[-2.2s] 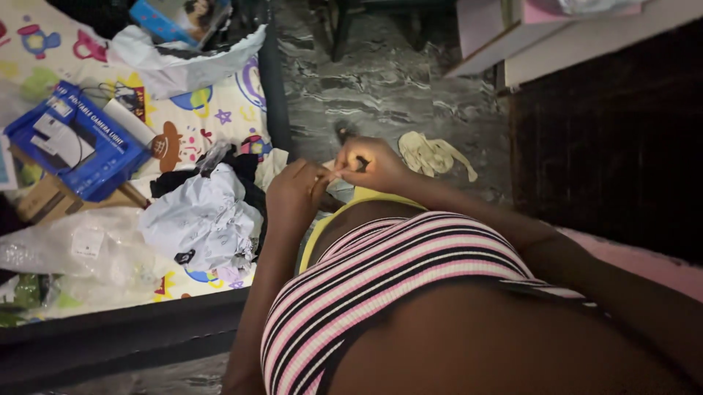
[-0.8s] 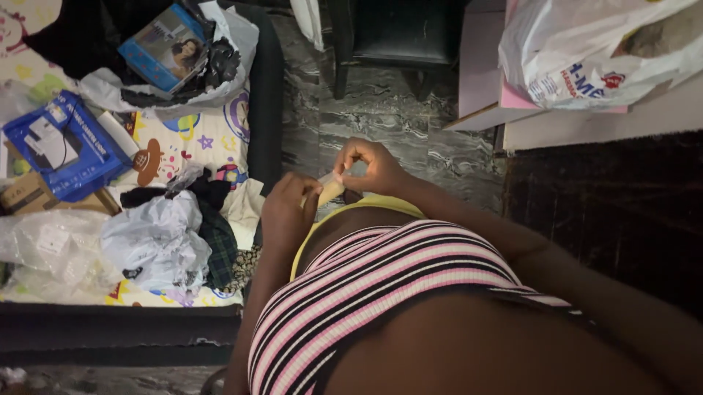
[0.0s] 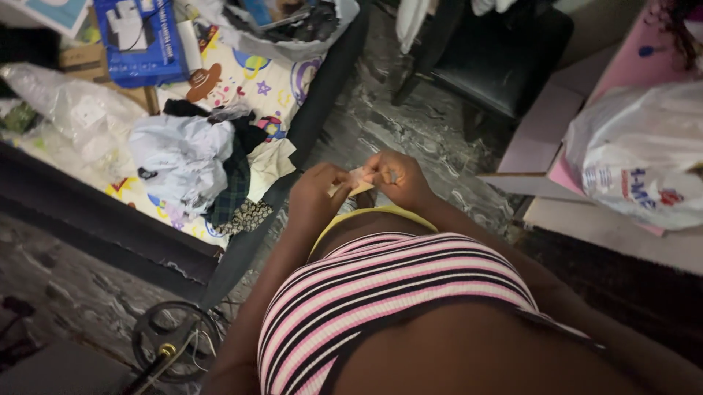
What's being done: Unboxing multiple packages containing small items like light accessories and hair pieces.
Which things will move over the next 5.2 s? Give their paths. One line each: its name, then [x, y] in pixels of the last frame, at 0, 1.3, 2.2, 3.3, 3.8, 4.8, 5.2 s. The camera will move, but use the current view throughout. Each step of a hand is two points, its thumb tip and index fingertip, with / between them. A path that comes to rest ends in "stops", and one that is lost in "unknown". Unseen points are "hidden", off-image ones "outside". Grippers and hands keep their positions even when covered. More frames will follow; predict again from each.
small clear packet of beige rolls: [358, 183] [212, 196] [182, 224] [238, 259] [286, 284] [300, 325] [309, 313]
left hand: [353, 185]/[347, 182] [199, 194]/[194, 191] [166, 220]/[163, 223] [242, 260]/[237, 273] [280, 289]/[278, 302] [300, 324]/[301, 338] [304, 324]/[313, 337]
right hand: [367, 182]/[387, 180] [226, 179]/[231, 172] [183, 215]/[185, 201] [249, 251]/[241, 242] [276, 272]/[268, 264] [295, 318]/[287, 309] [292, 301]/[281, 298]

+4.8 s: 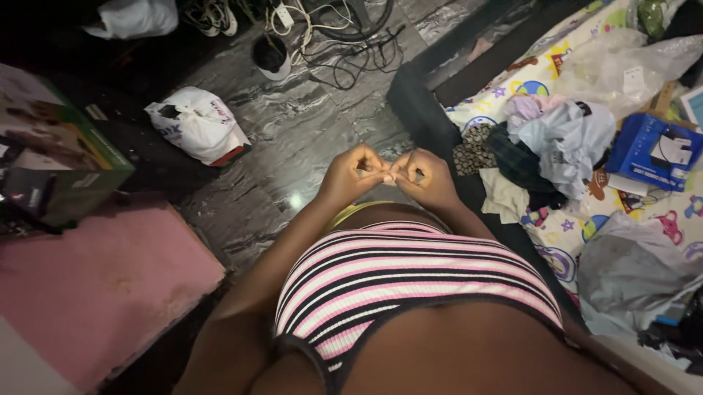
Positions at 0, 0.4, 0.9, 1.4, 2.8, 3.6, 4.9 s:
small clear packet of beige rolls: [388, 177] [393, 189] [423, 219] [433, 250] [382, 160] [378, 103] [336, 78]
left hand: [386, 175]/[373, 170] [384, 180]/[371, 184] [412, 209]/[399, 214] [421, 262]/[414, 247] [374, 173]/[359, 145] [376, 119]/[366, 102] [326, 85]/[322, 83]
right hand: [397, 175]/[414, 176] [410, 178]/[420, 171] [432, 212]/[443, 206] [446, 230]/[463, 231] [403, 164]/[387, 145] [401, 111]/[392, 100] [350, 95]/[351, 81]

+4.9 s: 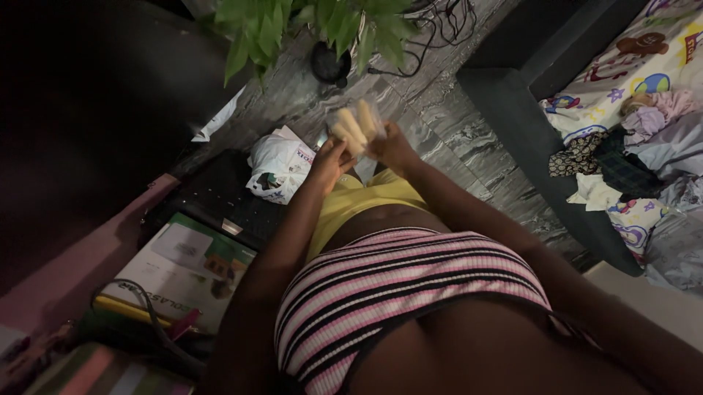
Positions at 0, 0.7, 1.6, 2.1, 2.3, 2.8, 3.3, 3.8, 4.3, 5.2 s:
small clear packet of beige rolls: [356, 127] [363, 109] hidden hidden hidden hidden hidden hidden hidden hidden
small white mailer bag: [676, 148] [676, 148] [676, 148] [676, 148] [676, 148] [676, 148] [676, 148] [676, 148] [676, 148] outside
left hand: [342, 138]/[346, 132] [342, 149]/[343, 140] [397, 157]/[402, 161] [459, 198]/[458, 204] [494, 222]/[491, 227] [533, 281]/[520, 284] [598, 316]/[584, 315] [641, 312]/[628, 308] [699, 308]/outside outside
right hand: [370, 143]/[374, 126] [379, 131]/[380, 114] [402, 171]/[400, 156] [465, 208]/[466, 194] [499, 233]/[500, 220] [538, 298]/[541, 286] [612, 335]/[614, 323] [641, 323]/[649, 314] [677, 312]/[676, 300] outside

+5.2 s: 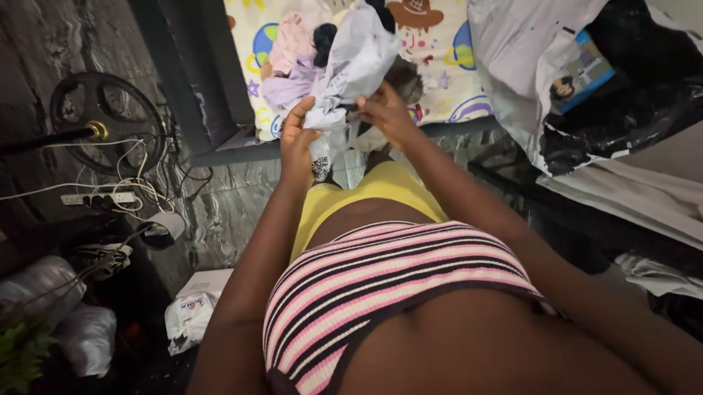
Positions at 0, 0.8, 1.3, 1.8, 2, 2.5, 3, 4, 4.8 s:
small white mailer bag: [349, 77] [312, 112] [349, 123] [348, 145] [358, 145] [356, 131] [334, 111] [348, 66] [348, 66]
left hand: [317, 134]/[312, 100] [283, 158]/[260, 122] [308, 173]/[307, 148] [348, 211]/[341, 187] [354, 213]/[345, 174] [353, 195]/[349, 184] [351, 163]/[343, 155] [415, 142]/[408, 106] [537, 146]/[553, 120]
right hand: [361, 98]/[361, 85] [364, 164]/[354, 162] [369, 142]/[397, 106] [364, 188]/[354, 182] [361, 190]/[349, 173] [367, 187]/[359, 162] [361, 162]/[362, 123] [408, 141]/[401, 126] [567, 144]/[567, 133]

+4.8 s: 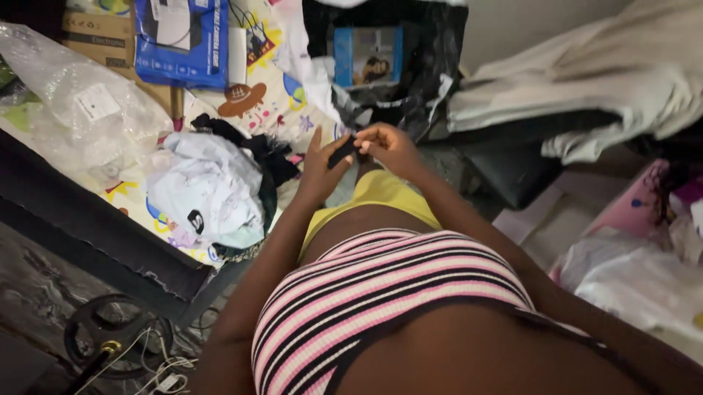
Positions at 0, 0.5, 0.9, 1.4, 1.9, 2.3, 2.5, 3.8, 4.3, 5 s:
large white mailer bag with black lining: [379, 64] [359, 60] [358, 54] [353, 48] [353, 52] [358, 51] [358, 50] outside outside [367, 13]
small blue box with a woman's picture: [368, 57] [368, 57] [368, 57] [368, 57] [341, 91] [384, 119] [389, 98] stops
left hand: [349, 162]/[343, 136] [348, 95]/[322, 92] [326, 62]/[312, 38] [305, 65]/[282, 38] [308, 75]/[280, 42] [311, 68]/[278, 39] [310, 67]/[278, 36] [336, 15]/outside [336, 38]/[302, 3] [340, 28]/[304, 17]
right hand: [365, 145]/[360, 136] [376, 53]/[369, 40] outside [348, 33]/[342, 26] [359, 70]/[342, 55] [382, 74]/[374, 76] [390, 70]/[378, 73] outside outside [393, 45]/[391, 49]

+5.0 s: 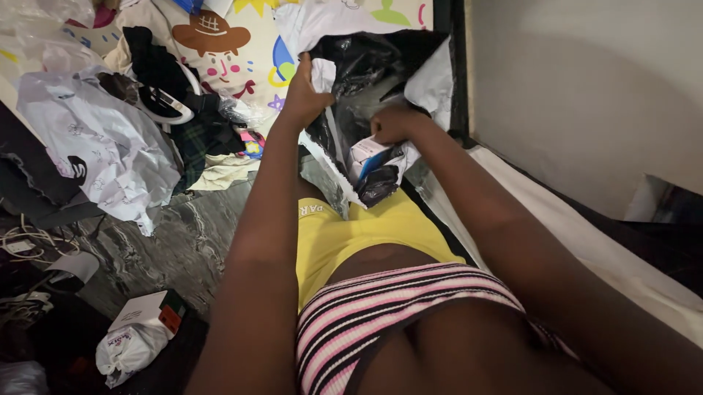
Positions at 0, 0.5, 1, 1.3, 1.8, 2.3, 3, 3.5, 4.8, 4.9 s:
large white mailer bag with black lining: [373, 99] [370, 101] [370, 111] [356, 116] [357, 147] [304, 152] stops
clear packet of beige pieces with white band: hidden hidden hidden hidden [345, 110] [353, 109] [317, 125] [314, 124] [300, 121] [303, 121]
clear plastic bag with dark contents: [362, 110] [364, 104] [372, 124] [357, 114] [368, 135] [371, 137] [392, 150] [385, 161] [378, 154] [378, 154]
left hand: [331, 98]/[303, 50] [329, 100]/[298, 51] [324, 96]/[290, 52] [312, 89]/[279, 48] [313, 84]/[281, 65] [342, 139]/[334, 118] [270, 123]/[281, 114] [262, 129]/[280, 109] [293, 135]/[292, 122] [293, 136]/[293, 123]
right hand: [379, 142]/[379, 138] [362, 132]/[361, 121] [360, 92]/[350, 74] [353, 102]/[348, 96] [380, 140]/[370, 134] [376, 143]/[365, 140] [358, 146]/[358, 111] [336, 149]/[333, 130] [328, 144]/[322, 122] [330, 145]/[322, 118]

